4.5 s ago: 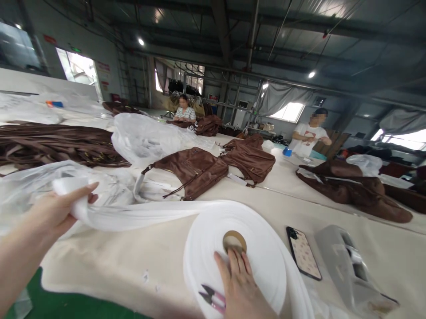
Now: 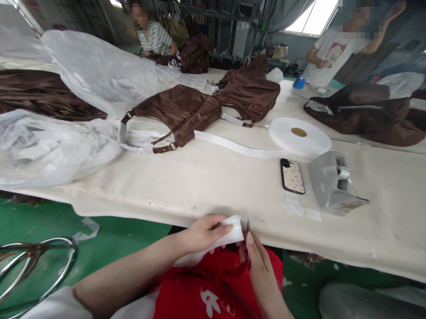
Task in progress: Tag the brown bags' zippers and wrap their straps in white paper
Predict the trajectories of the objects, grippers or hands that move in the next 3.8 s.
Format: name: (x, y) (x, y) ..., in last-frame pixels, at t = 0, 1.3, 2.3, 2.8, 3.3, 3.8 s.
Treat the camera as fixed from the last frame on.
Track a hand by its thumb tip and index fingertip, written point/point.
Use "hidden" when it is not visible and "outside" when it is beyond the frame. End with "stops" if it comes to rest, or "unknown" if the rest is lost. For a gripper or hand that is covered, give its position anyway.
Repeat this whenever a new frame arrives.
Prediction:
bundle of white paper strips: (220, 237) (217, 261) (207, 252) (203, 247) (204, 249) (205, 253)
thread snips with red ribbon: (248, 239) (250, 252) (239, 252) (233, 253) (232, 255) (232, 251)
left hand: (235, 229)/(230, 236) (233, 256)/(229, 295) unknown
right hand: (246, 237)/(241, 233) (230, 255)/(235, 263) (243, 257)/(233, 260) (237, 258)/(227, 261) (233, 257)/(224, 268) (234, 254)/(225, 269)

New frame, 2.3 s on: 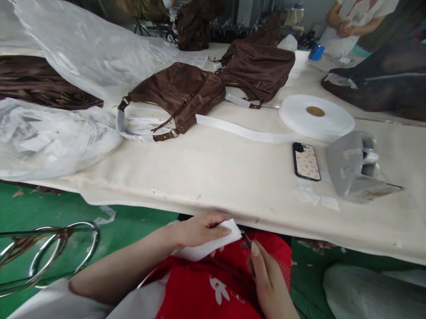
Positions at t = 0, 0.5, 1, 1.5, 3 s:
bundle of white paper strips: (214, 242) (209, 238) (211, 239) (212, 243) (215, 251)
thread snips with red ribbon: (248, 242) (241, 243) (240, 245) (239, 241) (239, 245)
right hand: (252, 248)/(241, 249) (246, 249)/(235, 250) (241, 247)/(231, 257) (242, 245)/(233, 258) (241, 247)/(237, 269)

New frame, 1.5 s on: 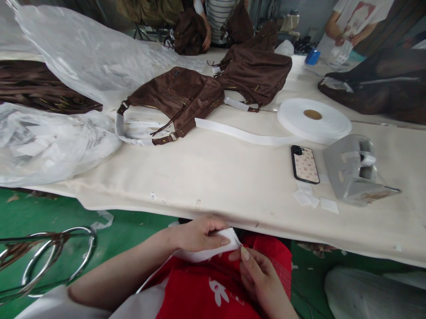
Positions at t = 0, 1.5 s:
bundle of white paper strips: (212, 248) (215, 257)
left hand: (231, 243)/(227, 247) (237, 255)/(236, 264)
right hand: (243, 250)/(233, 264) (241, 252)/(237, 275)

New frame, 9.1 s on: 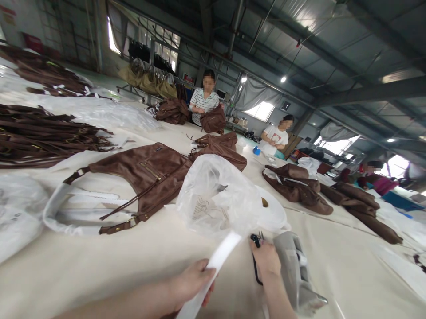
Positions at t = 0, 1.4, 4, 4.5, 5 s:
bundle of white paper strips: hidden (211, 253) (193, 264) (186, 278) (181, 282)
thread snips with red ribbon: (260, 239) (260, 238) (223, 245) (219, 254) (220, 264)
right hand: (253, 241)/(259, 247) (253, 234)/(255, 237) (211, 243)/(212, 241) (211, 245)/(216, 256) (215, 266)/(212, 278)

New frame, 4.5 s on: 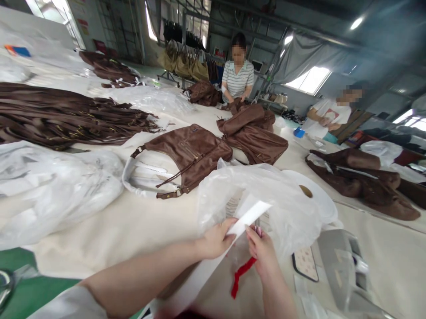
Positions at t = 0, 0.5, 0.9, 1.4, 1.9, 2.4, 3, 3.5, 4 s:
bundle of white paper strips: (223, 245) (218, 248) (214, 247) (215, 249) (216, 250) stops
thread snips with red ribbon: (254, 233) (255, 242) (251, 251) (244, 247) (243, 243) (243, 243) (239, 248) (234, 246) (236, 246)
left hand: (233, 237)/(238, 224) (238, 240)/(235, 240) (236, 235)/(235, 235) (239, 237)/(236, 239) (239, 240)/(237, 243) (231, 249)/(235, 246) (233, 247)/(235, 251) stops
right hand: (247, 224)/(251, 234) (250, 243)/(247, 252) (252, 241)/(245, 254) (243, 240)/(241, 254) (242, 237)/(240, 251) (242, 238)/(240, 253) (239, 243)/(237, 262) (234, 241)/(237, 261) (236, 240)/(238, 261)

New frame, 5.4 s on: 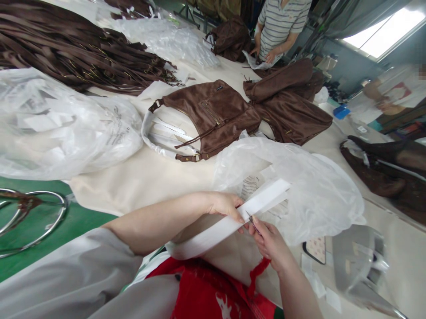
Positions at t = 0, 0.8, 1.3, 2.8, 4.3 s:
bundle of white paper strips: (230, 223) (228, 224) (228, 226) (238, 227) (229, 233)
thread snips with red ribbon: (252, 221) (250, 218) (248, 216) (280, 217) (269, 223)
right hand: (253, 215)/(252, 233) (251, 213)/(252, 230) (247, 209)/(252, 226) (265, 212)/(271, 223) (257, 220)/(261, 233)

